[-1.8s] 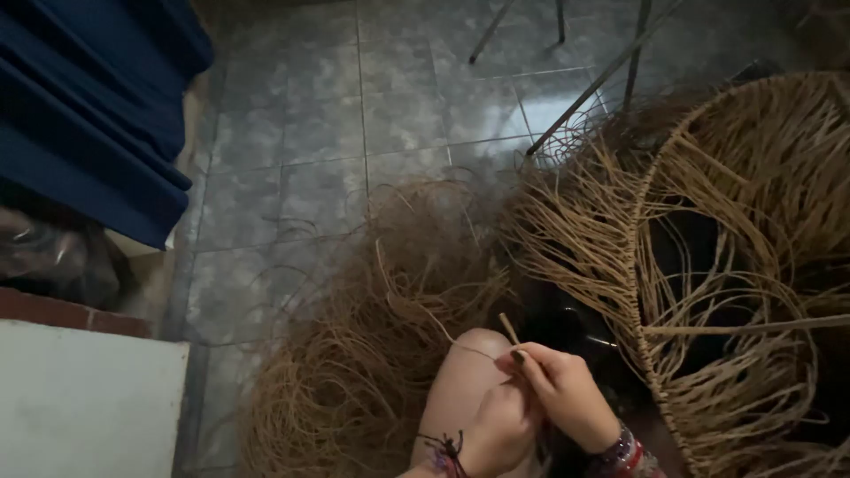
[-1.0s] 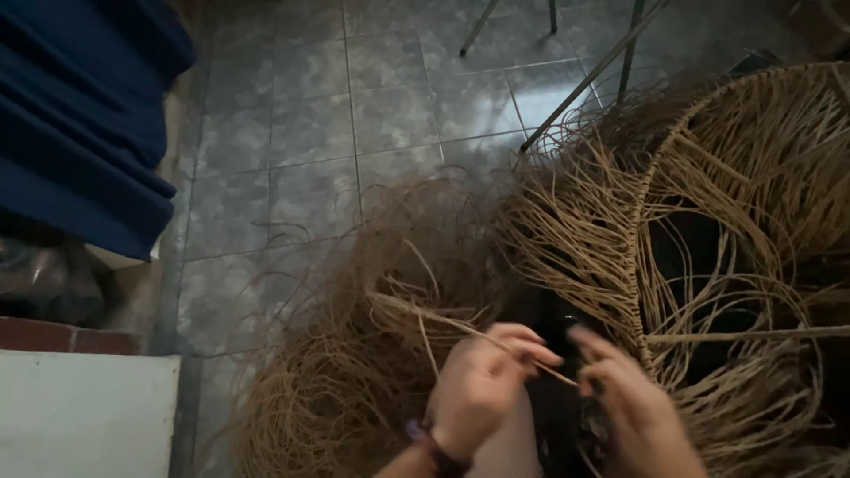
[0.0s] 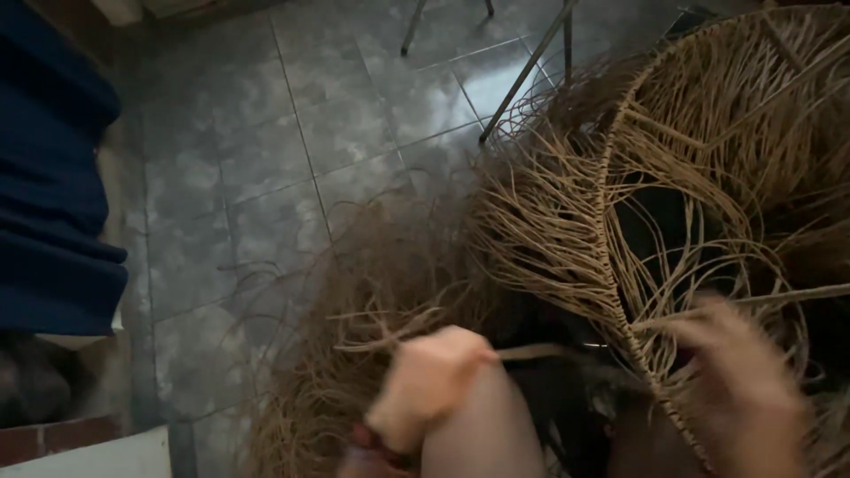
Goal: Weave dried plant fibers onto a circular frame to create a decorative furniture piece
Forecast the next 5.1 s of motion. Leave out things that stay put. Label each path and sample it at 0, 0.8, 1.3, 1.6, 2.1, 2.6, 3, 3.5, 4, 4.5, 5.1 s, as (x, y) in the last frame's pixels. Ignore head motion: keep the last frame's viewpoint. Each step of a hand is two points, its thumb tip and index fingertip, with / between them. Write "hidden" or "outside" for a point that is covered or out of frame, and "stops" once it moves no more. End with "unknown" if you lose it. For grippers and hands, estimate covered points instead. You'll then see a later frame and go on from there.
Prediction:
long dried fiber strand: (498, 355) (513, 374) (510, 379) (573, 408) (622, 418) (614, 412) (631, 442) outside (637, 430) (696, 474) outside
left hand: (484, 358)/(482, 354) (513, 379)/(514, 370) (499, 381)/(497, 375) (558, 418)/(539, 411) (498, 387)/(508, 379) (509, 379)/(516, 367) (581, 415)/(573, 407) outside/(667, 475) (594, 433)/(583, 424) outside outside
right hand: (685, 336)/(710, 313) (565, 379)/(543, 350) (670, 387)/(643, 332) (644, 422)/(621, 395) outside/(849, 445) (794, 460)/(759, 433) outside/(707, 439) outside/(699, 445) outside/(723, 434) outside/(683, 458) outside

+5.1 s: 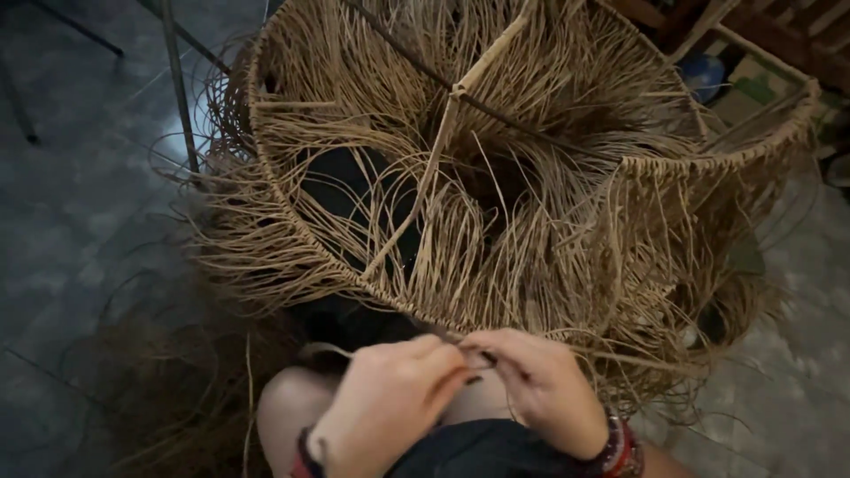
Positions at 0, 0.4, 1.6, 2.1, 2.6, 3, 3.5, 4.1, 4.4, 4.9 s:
long dried fiber strand: (475, 356) (480, 348) (452, 256) (504, 302) (563, 342) (528, 312) (507, 330) (461, 328) (472, 327) (459, 314)
left hand: (454, 372)/(454, 362) (455, 356)/(452, 348) (397, 240)/(401, 227) (471, 286)/(480, 281) (542, 331)/(560, 322) (410, 247)/(418, 236) (456, 330)/(468, 331) (403, 347)/(410, 345) (439, 340)/(436, 300) (409, 322)/(411, 284)
right hand: (506, 359)/(478, 332) (537, 336)/(497, 299) (519, 276)/(496, 260) (546, 321)/(522, 303) (573, 366)/(555, 356) (670, 392)/(652, 377) (578, 351)/(561, 348) (530, 328)/(517, 334) (524, 331)/(515, 334) (545, 328)/(532, 328)

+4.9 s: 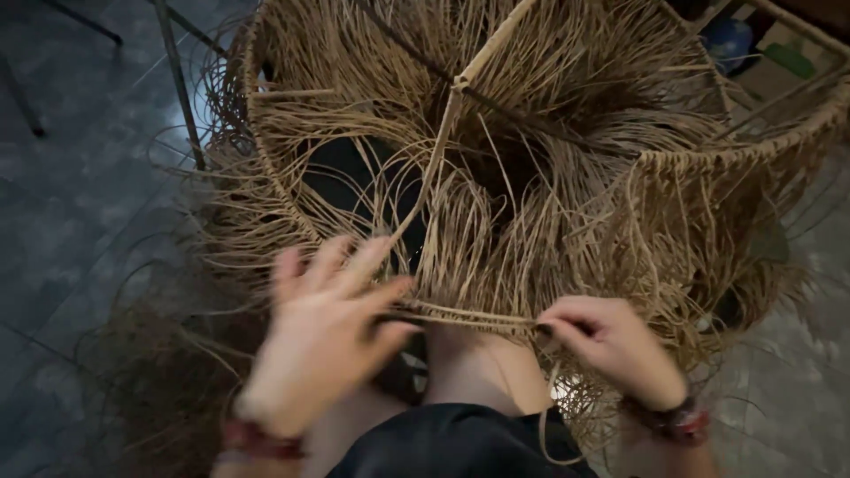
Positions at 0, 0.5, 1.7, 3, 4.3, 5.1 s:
long dried fiber strand: (458, 316) (441, 301) (437, 303) (418, 311) (516, 152) (571, 229)
left hand: (404, 332)/(406, 292) (372, 314)/(372, 281) (364, 309)/(365, 287) (319, 292)/(328, 276) (549, 219)/(557, 210) (545, 289)/(539, 288)
right hand: (548, 328)/(534, 329) (556, 317)/(543, 325) (529, 323)/(526, 340) (525, 344)/(515, 350) (595, 199)/(584, 166) (566, 279)/(548, 261)

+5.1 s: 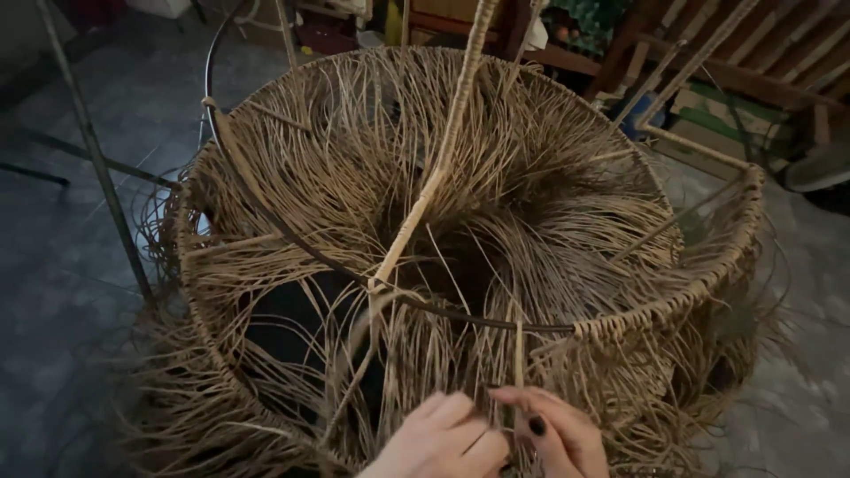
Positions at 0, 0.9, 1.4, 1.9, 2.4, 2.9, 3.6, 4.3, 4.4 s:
long dried fiber strand: (518, 358) (505, 362) (506, 367) (495, 379) (496, 380) (492, 380) (498, 382) stops
left hand: (498, 446)/(490, 448) (495, 405)/(492, 407) (483, 445)/(482, 430) (443, 465)/(453, 468) (485, 477)/outside (499, 475)/outside (497, 469)/outside outside outside
right hand: (524, 417)/(503, 393) (522, 404)/(507, 406) (516, 410)/(502, 405) (507, 402)/(503, 390) (506, 401)/(497, 387) (500, 402)/(488, 389) (506, 400)/(488, 386) (504, 405)/(485, 393) (506, 407)/(488, 394)

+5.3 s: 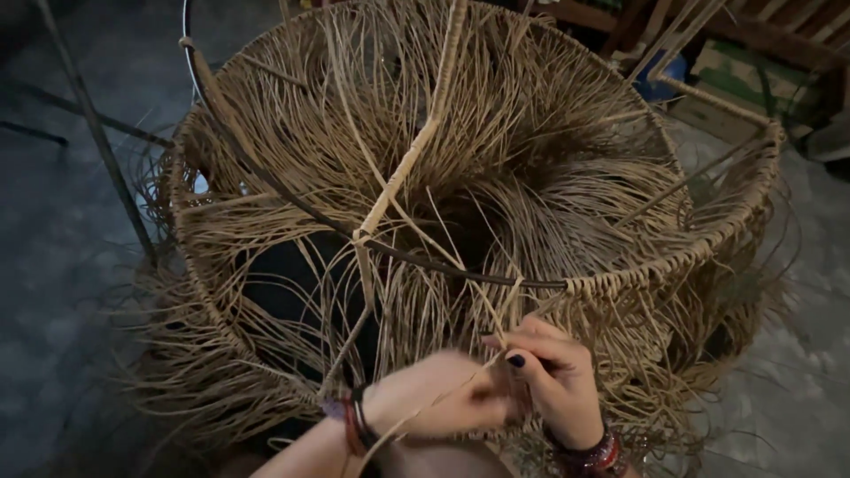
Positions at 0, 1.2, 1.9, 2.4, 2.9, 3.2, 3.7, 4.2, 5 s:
long dried fiber strand: (503, 335) (500, 337) (502, 298) (497, 294) (496, 296) (492, 297) (482, 321) (494, 321) (521, 305)
left hand: (502, 411)/(484, 429) (482, 374)/(488, 301) (502, 231)/(507, 228) (501, 219)/(505, 209) (490, 206)/(490, 203) (483, 198)/(485, 197) (447, 367)/(452, 380) (423, 374)/(448, 369) (517, 314)/(521, 281)
right hand: (505, 353)/(489, 337) (501, 367)/(483, 361) (511, 384)/(514, 371) (505, 384)/(503, 371) (505, 389)/(507, 375) (498, 385)/(498, 368) (485, 379)/(467, 351) (502, 360)/(484, 367) (504, 384)/(492, 368)

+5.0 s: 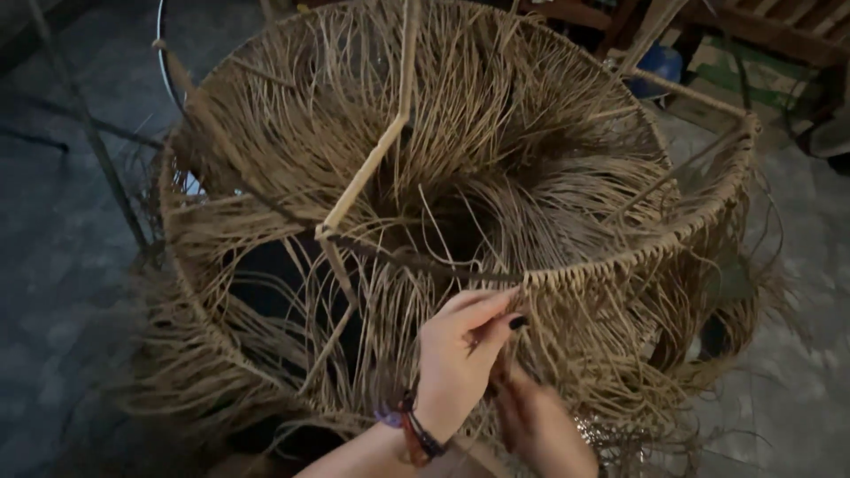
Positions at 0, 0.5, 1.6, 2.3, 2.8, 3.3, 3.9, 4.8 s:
left hand: (511, 326)/(515, 293) (348, 417)/(358, 391) outside outside outside outside outside outside
right hand: (501, 396)/(490, 379) (617, 371)/(635, 364) outside outside (310, 448)/(287, 443) (316, 472)/(302, 471) (334, 468)/(326, 463) (329, 469)/(313, 460)

